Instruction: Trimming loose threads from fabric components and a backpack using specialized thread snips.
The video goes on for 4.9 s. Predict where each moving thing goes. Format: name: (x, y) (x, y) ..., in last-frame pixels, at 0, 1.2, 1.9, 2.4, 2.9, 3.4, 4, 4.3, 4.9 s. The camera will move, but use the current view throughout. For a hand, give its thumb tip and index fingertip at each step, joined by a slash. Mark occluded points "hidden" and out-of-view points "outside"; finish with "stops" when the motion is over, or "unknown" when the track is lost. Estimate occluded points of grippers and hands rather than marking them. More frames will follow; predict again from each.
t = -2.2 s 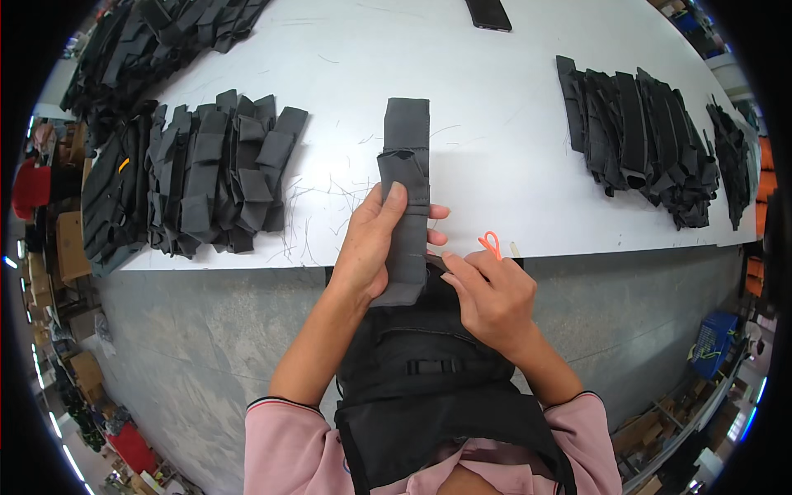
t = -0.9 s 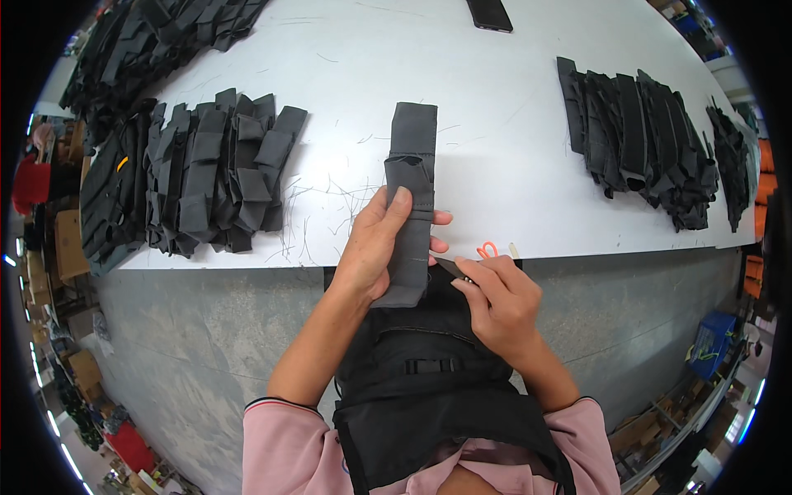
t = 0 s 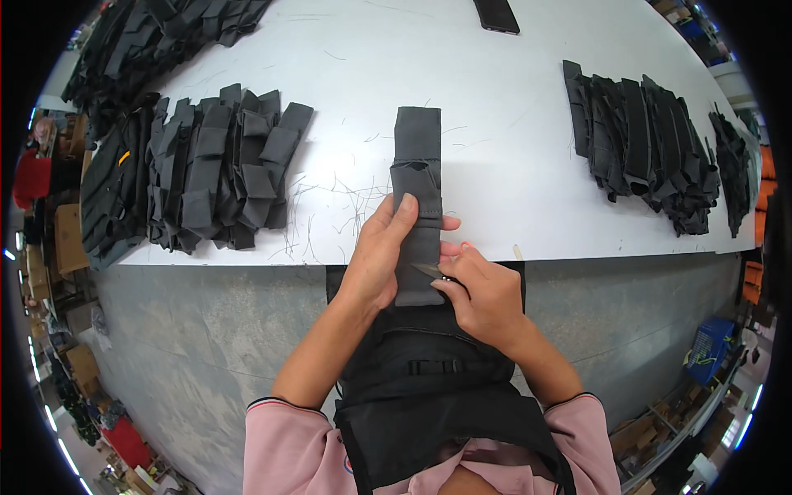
dark gray fabric strap: (418, 207) (461, 223) (434, 225) (436, 233) (435, 232) (435, 228) (421, 221) (434, 213) (434, 206)
thread snips with orange cord: (439, 275) (500, 165) (512, 208) (493, 227) (492, 234) (496, 233) (487, 231) (457, 285) (491, 231)
left hand: (407, 190)/(432, 199) (473, 248)/(453, 243) (441, 222)/(449, 205) (444, 224)/(451, 212) (445, 230)/(448, 216) (441, 223)/(449, 210) (416, 166)/(404, 201) (426, 159)/(414, 186) (439, 217)/(435, 220)
right hand: (439, 284)/(451, 273) (476, 164)/(477, 169) (488, 207)/(494, 206) (485, 232)/(493, 216) (487, 240)/(495, 221) (488, 239)/(499, 226) (477, 243)/(489, 224) (443, 267)/(442, 252) (478, 230)/(488, 222)

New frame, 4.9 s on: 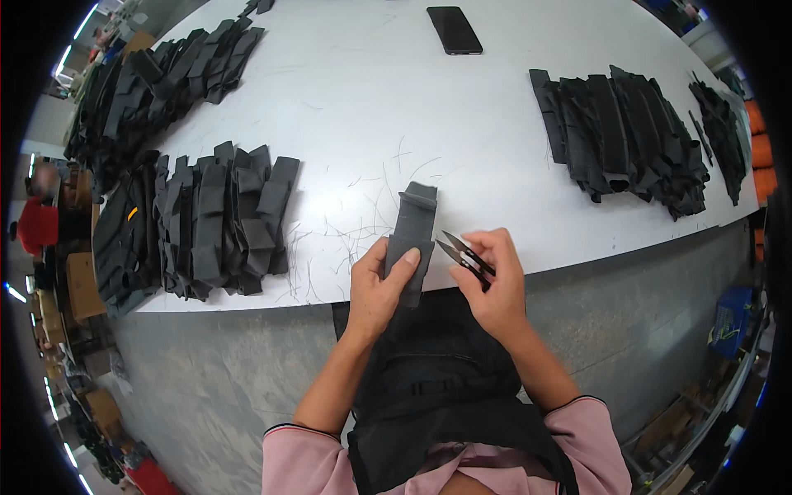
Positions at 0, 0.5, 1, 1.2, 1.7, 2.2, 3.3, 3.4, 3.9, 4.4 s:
dark gray fabric strap: (412, 241) (418, 249) (416, 246) (410, 241) (419, 256) (418, 279) (410, 277) (410, 275) (414, 279) (418, 279)
thread snips with orange cord: (467, 257) (459, 266) (457, 262) (450, 254) (458, 298) (438, 229) (462, 292) (455, 294) (440, 298) (447, 298)
left hand: (417, 251)/(416, 254) (423, 257)/(419, 265) (425, 263)/(417, 266) (424, 261)/(409, 265) (423, 257)/(405, 281) (419, 263)/(428, 269) (407, 252)/(414, 252) (406, 251)/(413, 251) (414, 255)/(420, 256) (418, 257)/(424, 253)
right hand: (453, 258)/(463, 249) (456, 270)/(462, 255) (452, 265)/(457, 252) (444, 260)/(445, 244) (447, 286)/(441, 267) (421, 239)/(426, 246) (456, 298)/(459, 285) (450, 298)/(453, 285) (445, 305)/(445, 291) (447, 307)/(457, 292)

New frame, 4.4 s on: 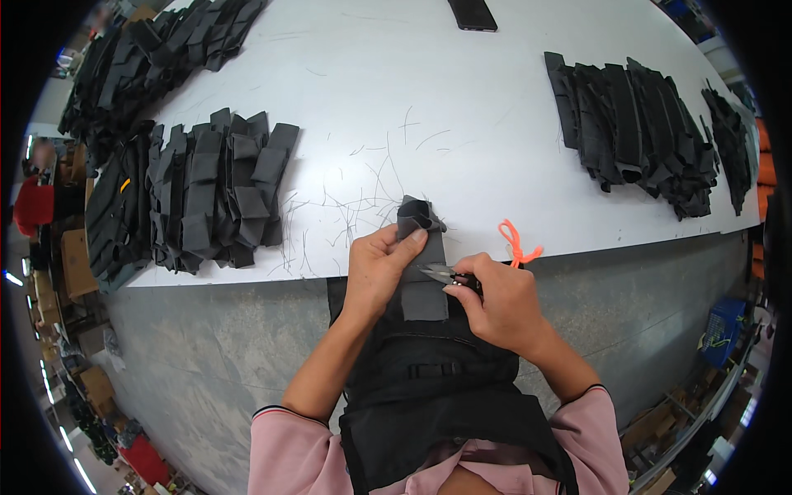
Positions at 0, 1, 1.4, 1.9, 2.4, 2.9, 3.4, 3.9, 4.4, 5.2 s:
dark gray fabric strap: (422, 256) (423, 257) (425, 258) (432, 239) (156, 206) hidden hidden hidden hidden hidden
dark gray fabric strap: hidden hidden hidden hidden hidden hidden (622, 94) (499, 164) (507, 184) (440, 244)
thread snips with orange cord: (452, 277) (450, 276) (447, 276) (510, 301) (482, 260) (602, 140) (633, 124) (523, 209) (521, 230) (492, 228)
left hand: (423, 232)/(429, 228) (423, 231)/(429, 233) (424, 232)/(430, 233) (397, 207)/(420, 225) (170, 229)/(162, 219) unknown
right hand: (451, 288)/(463, 272) (452, 286)/(461, 268) (448, 284)/(457, 268) (475, 289)/(485, 264) (462, 250)/(451, 254) (596, 135)/(603, 130) (623, 130)/(637, 119) (503, 220)/(492, 184) (500, 225)/(520, 196) (475, 245)/(469, 227)

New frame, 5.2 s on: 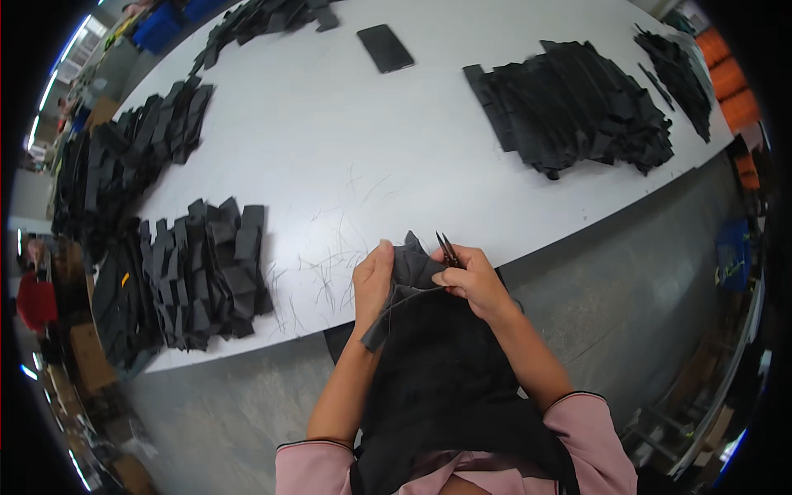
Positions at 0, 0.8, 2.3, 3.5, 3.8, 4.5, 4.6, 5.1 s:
dark gray fabric strap: (406, 280) (392, 300) (390, 338) (389, 258) (377, 249) (371, 247) (371, 246) (368, 256)
thread snips with orange cord: (449, 252) (422, 280) (403, 302) (482, 268) (425, 289) (420, 285) (411, 287) (410, 276)
left hand: (386, 241)/(406, 259) (380, 245)/(403, 278) (399, 275)/(412, 307) (392, 298)/(371, 264) (387, 291)/(359, 259) (385, 287)/(354, 260) (385, 286)/(354, 259) (348, 259)/(374, 250)
right hand: (437, 272)/(429, 258) (431, 287)/(422, 266) (424, 312)/(422, 309) (449, 262)/(442, 252) (427, 299)/(425, 276) (424, 293)/(423, 279) (421, 294)/(416, 280) (394, 285)/(399, 268)

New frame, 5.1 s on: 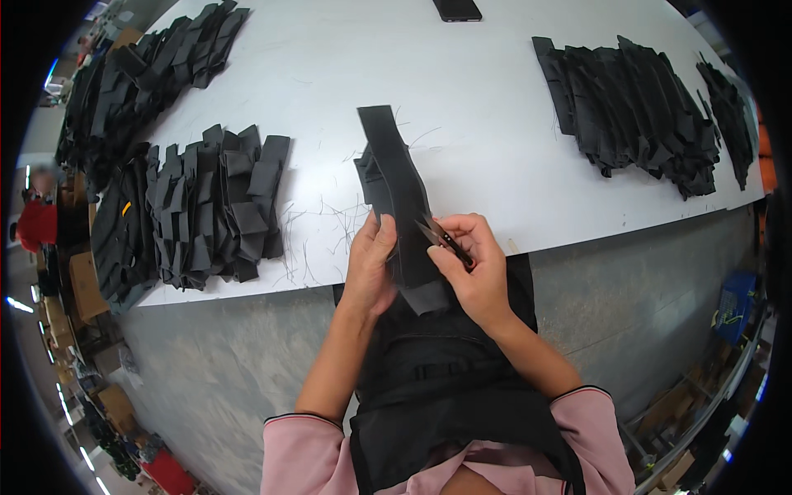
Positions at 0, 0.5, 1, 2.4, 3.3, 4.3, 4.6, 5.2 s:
dark gray fabric strap: (402, 210) (400, 210) (403, 216) (414, 237) (415, 239) (427, 225) (425, 261) (416, 260)
thread snips with orange cord: (447, 243) (431, 285) (434, 289) (462, 260) (427, 281) (450, 277) (452, 297) (466, 245)
left hand: (380, 210)/(409, 205) (376, 207)/(399, 194) (382, 211)/(403, 197) (387, 226)/(407, 218) (414, 243)/(415, 262) (400, 236)/(434, 237) (415, 235)/(435, 220) (403, 235)/(418, 227)
right hand: (427, 249)/(436, 231) (438, 293)/(438, 273) (441, 293)/(440, 279) (456, 267)/(463, 248) (421, 284)/(428, 270) (422, 274)/(434, 242) (427, 307)/(429, 280) (475, 252)/(472, 232)

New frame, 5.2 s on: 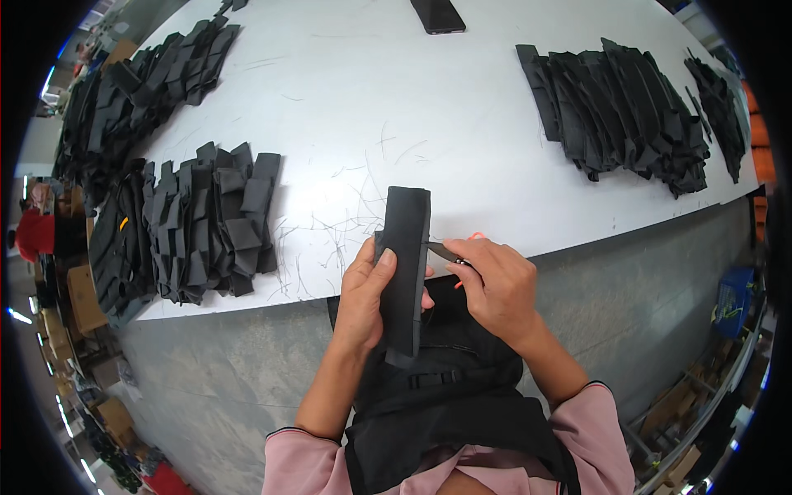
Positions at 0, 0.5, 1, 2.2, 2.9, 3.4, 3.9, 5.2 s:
dark gray fabric strap: (403, 272) (407, 275) (414, 277) (410, 309) (417, 316) (401, 256) (435, 265) (413, 281)
thread snips with orange cord: (452, 256) (450, 263) (447, 258) (494, 242) (486, 240) (480, 250) (485, 214) (440, 253)
left hand: (390, 249)/(405, 241) (413, 267)/(412, 246) (421, 278)/(415, 245) (407, 257)/(438, 235) (424, 269)/(452, 252) (426, 266)/(421, 240) (435, 312)/(409, 223) (410, 259)/(426, 252)
right hand: (461, 263)/(457, 243) (453, 270)/(453, 247) (444, 263)/(448, 246) (492, 247)/(493, 228) (486, 251)/(479, 238) (477, 255)/(483, 240) (455, 219)/(456, 224) (456, 263)/(448, 241)

